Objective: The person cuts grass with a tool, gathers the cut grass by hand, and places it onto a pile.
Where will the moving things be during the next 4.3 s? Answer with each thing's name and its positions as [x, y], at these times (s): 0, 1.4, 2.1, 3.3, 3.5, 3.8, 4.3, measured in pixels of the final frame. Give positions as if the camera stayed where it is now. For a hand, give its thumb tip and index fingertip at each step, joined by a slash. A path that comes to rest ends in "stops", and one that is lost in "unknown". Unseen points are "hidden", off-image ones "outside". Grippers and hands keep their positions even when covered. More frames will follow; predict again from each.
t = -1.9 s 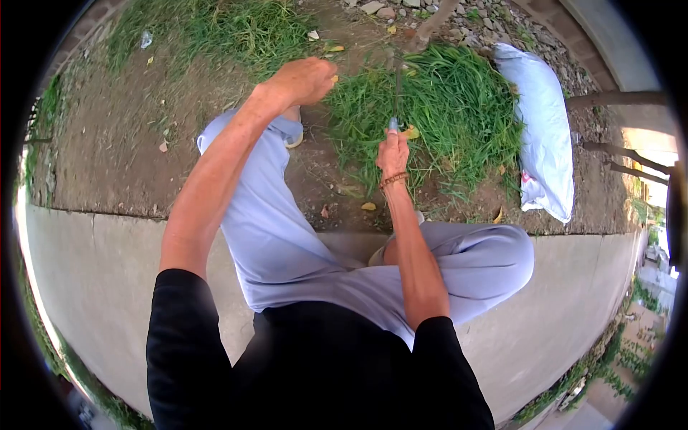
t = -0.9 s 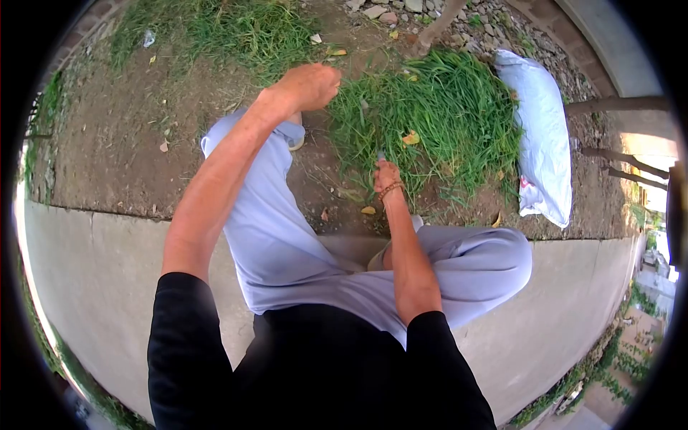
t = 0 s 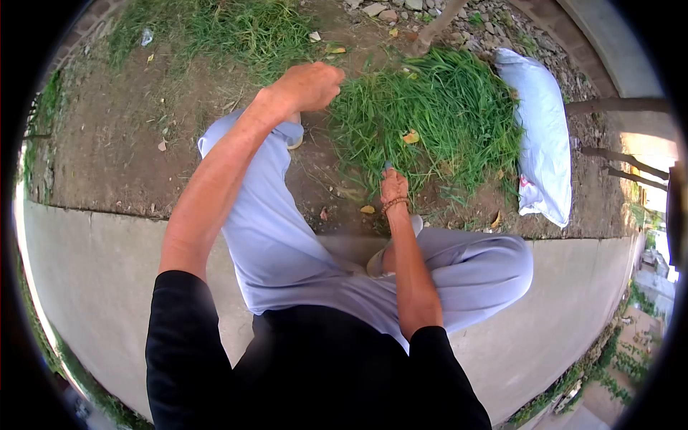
small metal sickle with gray handle: [385, 143] [373, 142] [370, 141] [356, 117] [353, 132] [381, 152] [357, 138]
right hand: [389, 165]/[385, 169] [377, 163]/[373, 168] [374, 164]/[371, 167] [361, 145]/[356, 150] [362, 156]/[358, 163] [387, 172]/[381, 177] [369, 161]/[361, 169]

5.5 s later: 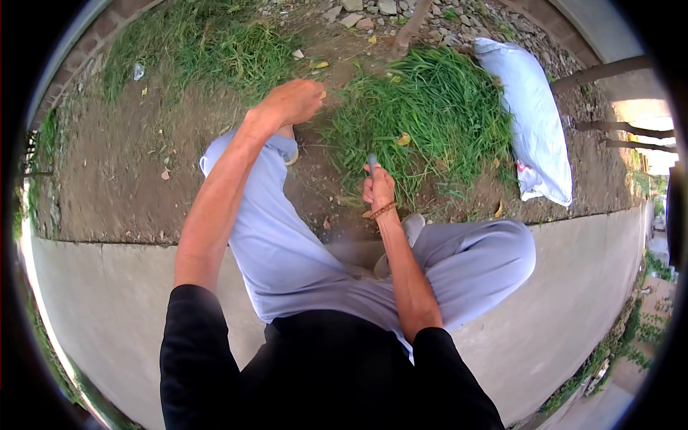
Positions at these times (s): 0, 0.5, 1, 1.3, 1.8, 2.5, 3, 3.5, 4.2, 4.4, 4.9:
small metal sickle with gray handle: [369, 135] [357, 145] [346, 163] [365, 138] [365, 139] [372, 133] [362, 145] [367, 157] [373, 152] [352, 160] [371, 148]
right hand: [377, 162]/[365, 167] [369, 168]/[359, 174] [358, 181]/[355, 186] [371, 164]/[362, 168] [374, 164]/[365, 170] [376, 161]/[366, 166] [370, 170]/[361, 175] [371, 178]/[364, 184] [376, 176]/[370, 181] [365, 178]/[359, 187] [377, 170]/[371, 176]

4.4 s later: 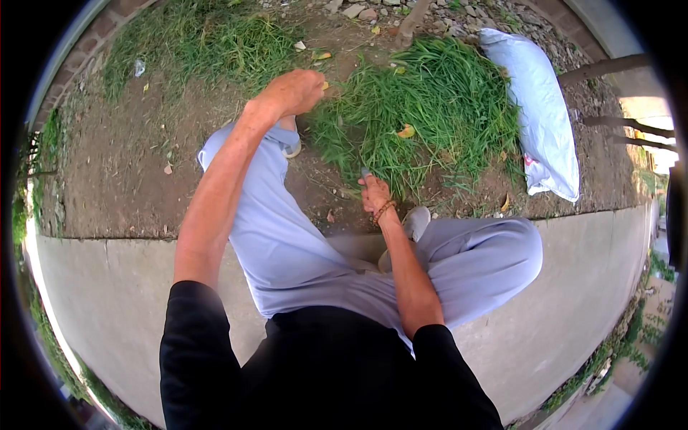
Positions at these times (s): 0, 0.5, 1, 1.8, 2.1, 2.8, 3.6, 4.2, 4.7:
small metal sickle with gray handle: [355, 152] [374, 140] [396, 134] [383, 131] [366, 135] [398, 142] [387, 124] [377, 125] [364, 133]
right hand: [368, 170]/[362, 179] [380, 162]/[375, 168] [396, 158]/[395, 166] [382, 158]/[385, 158] [377, 158]/[368, 165] [399, 166]/[397, 173] [390, 154]/[383, 158] [385, 152]/[378, 157] [379, 155]/[370, 161]

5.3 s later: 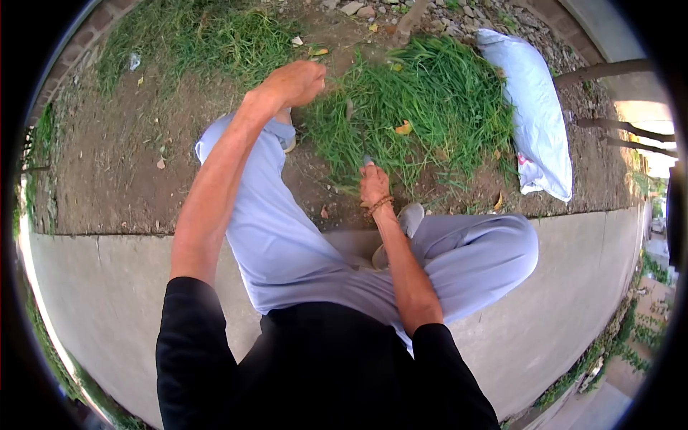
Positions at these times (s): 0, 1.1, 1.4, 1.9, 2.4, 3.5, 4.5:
small metal sickle with gray handle: [360, 139] [385, 140] [363, 135] [375, 145] [390, 134] [375, 132] [428, 142]
left hand: [319, 81]/[310, 80] [316, 82]/[307, 80] [318, 83]/[309, 81] [319, 82]/[308, 81] [317, 81]/[308, 80] [326, 82]/[320, 81] [332, 87]/[327, 87]
right hand: [370, 159]/[362, 166] [382, 161]/[381, 163] [374, 158]/[367, 164] [373, 167]/[370, 171] [387, 159]/[386, 167] [383, 156]/[377, 162] [421, 160]/[415, 167]

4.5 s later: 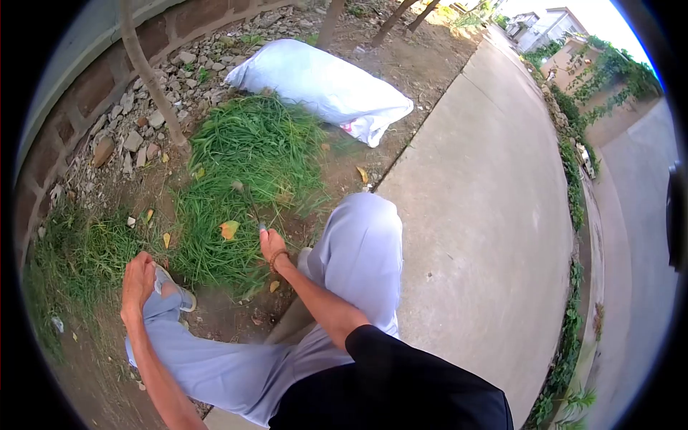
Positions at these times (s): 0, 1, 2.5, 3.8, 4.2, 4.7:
small metal sickle with gray handle: [254, 210] [230, 230] [207, 230] [241, 226] [230, 250] [212, 220]
right hand: [262, 228]/[265, 234] [242, 243]/[244, 247] [222, 249]/[226, 258] [251, 245]/[257, 248] [245, 261]/[249, 265] [227, 245]/[230, 250]

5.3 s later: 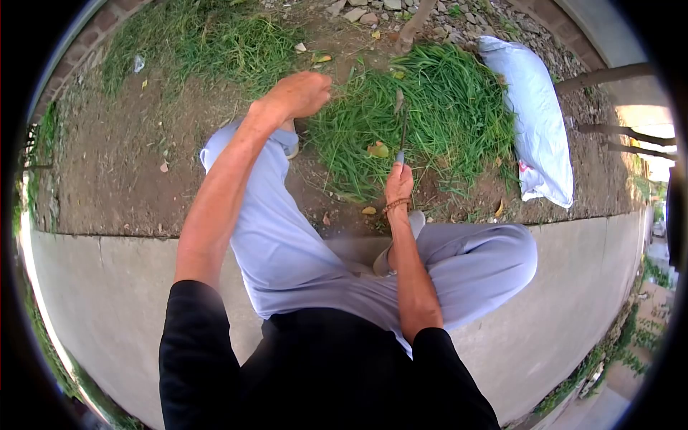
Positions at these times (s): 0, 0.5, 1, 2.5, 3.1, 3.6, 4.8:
small metal sickle with gray handle: [403, 132] [382, 153] [367, 154] [366, 154] [375, 131] [386, 144] [386, 152]
left hand: [325, 93]/[318, 92] [324, 92]/[315, 90] [324, 93]/[316, 91] [324, 91]/[315, 89] [320, 91]/[312, 90] [331, 91]/[325, 90] [320, 79]/[315, 76]
right hand: [398, 161]/[394, 166] [384, 174]/[381, 182] [374, 178]/[371, 185] [378, 174]/[375, 180] [376, 164]/[373, 167] [389, 169]/[388, 175] [391, 177]/[392, 180]

